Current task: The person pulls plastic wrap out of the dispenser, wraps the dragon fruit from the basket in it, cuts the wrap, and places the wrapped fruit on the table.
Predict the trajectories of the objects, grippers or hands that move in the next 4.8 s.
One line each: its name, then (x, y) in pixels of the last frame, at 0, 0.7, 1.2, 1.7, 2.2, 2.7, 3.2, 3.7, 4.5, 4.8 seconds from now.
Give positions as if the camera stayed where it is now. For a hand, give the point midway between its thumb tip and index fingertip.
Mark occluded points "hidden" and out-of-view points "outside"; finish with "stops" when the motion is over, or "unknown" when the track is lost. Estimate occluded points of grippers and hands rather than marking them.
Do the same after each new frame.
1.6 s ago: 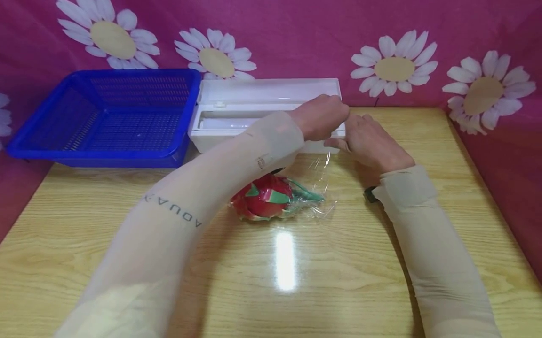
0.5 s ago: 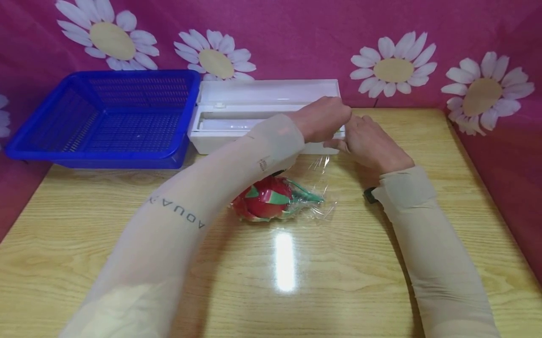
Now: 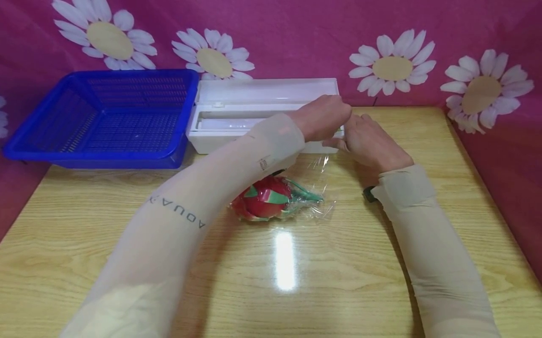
sheet of clear plastic wrap: (304, 184) (304, 184) (304, 184) (304, 184) (304, 184) (304, 184) (257, 185) (265, 182) (266, 180) (263, 177)
left hand: (338, 127) (343, 130) (344, 127) (339, 132) (306, 122) (276, 126) (259, 141) (260, 154) (271, 148) (268, 141)
right hand: (331, 138) (333, 139) (333, 141) (333, 140) (327, 138) (334, 146) (335, 156) (323, 158) (314, 153) (313, 153)

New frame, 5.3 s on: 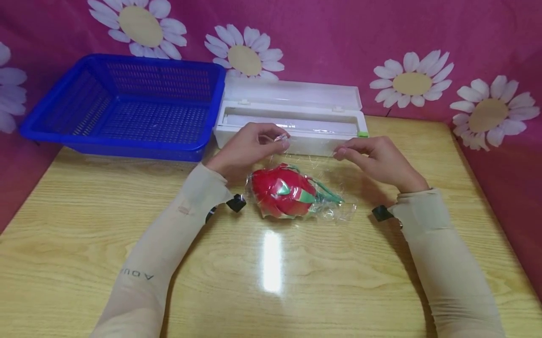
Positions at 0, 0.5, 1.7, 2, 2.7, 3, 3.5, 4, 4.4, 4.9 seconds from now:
left hand: (292, 144) (284, 139) (265, 132) (260, 131) (254, 134) (251, 137) (250, 143) (248, 146) stops
right hand: (337, 154) (338, 153) (342, 155) (342, 154) (345, 154) (346, 155) (347, 157) (349, 161) stops

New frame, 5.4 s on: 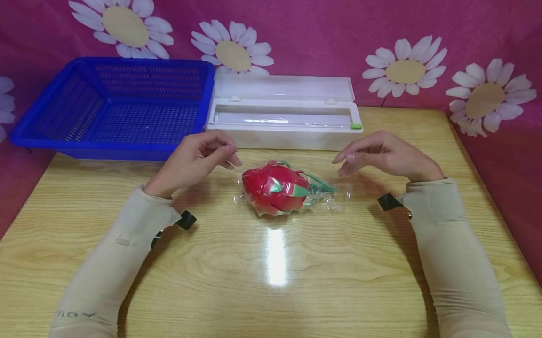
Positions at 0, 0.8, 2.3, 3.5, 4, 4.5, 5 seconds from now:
left hand: (240, 152) (241, 163) (245, 180) (250, 194) (247, 191) (245, 191) (248, 197)
right hand: (343, 161) (335, 186) (325, 198) (319, 196) (317, 183) (313, 178) (315, 187)

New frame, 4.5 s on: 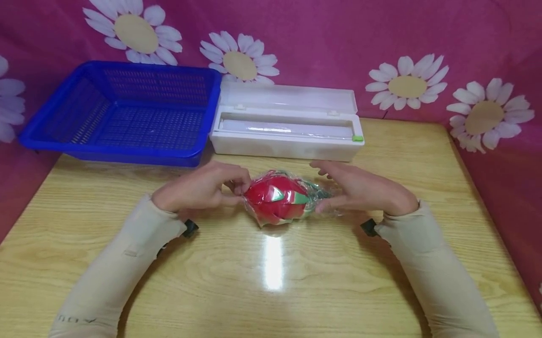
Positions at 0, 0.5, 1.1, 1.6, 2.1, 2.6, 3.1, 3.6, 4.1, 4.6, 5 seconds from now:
left hand: (248, 198) (250, 204) (256, 195) (257, 193) (258, 191) (256, 192) (256, 193) (255, 191) (254, 192) (252, 189) (259, 187)
right hand: (315, 187) (317, 196) (317, 200) (315, 202) (315, 201) (318, 204) (318, 201) (320, 199) (322, 194) (322, 192) (323, 190)

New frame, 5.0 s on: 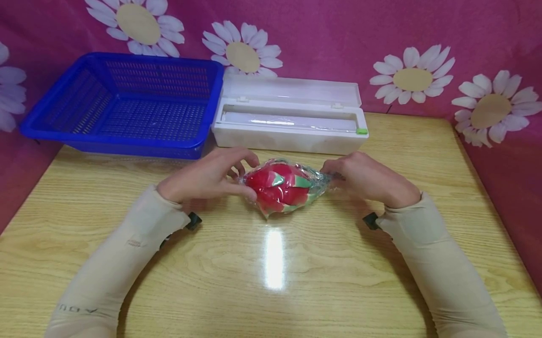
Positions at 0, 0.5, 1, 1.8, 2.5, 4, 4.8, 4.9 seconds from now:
left hand: (261, 180) (263, 179) (255, 179) (249, 180) (242, 182) (254, 182) (257, 181) (259, 180)

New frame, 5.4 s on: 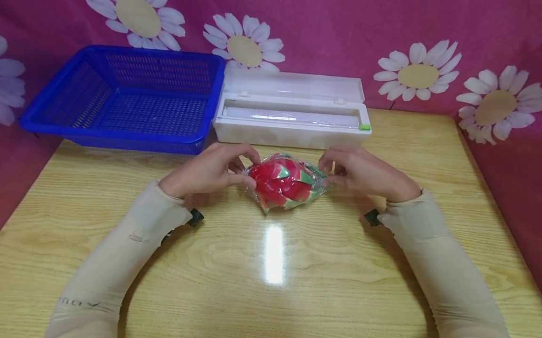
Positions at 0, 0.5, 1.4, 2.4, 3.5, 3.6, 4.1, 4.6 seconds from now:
left hand: (262, 175) (263, 175) (261, 177) (257, 170) (250, 174) (250, 173) (252, 172) (258, 171)

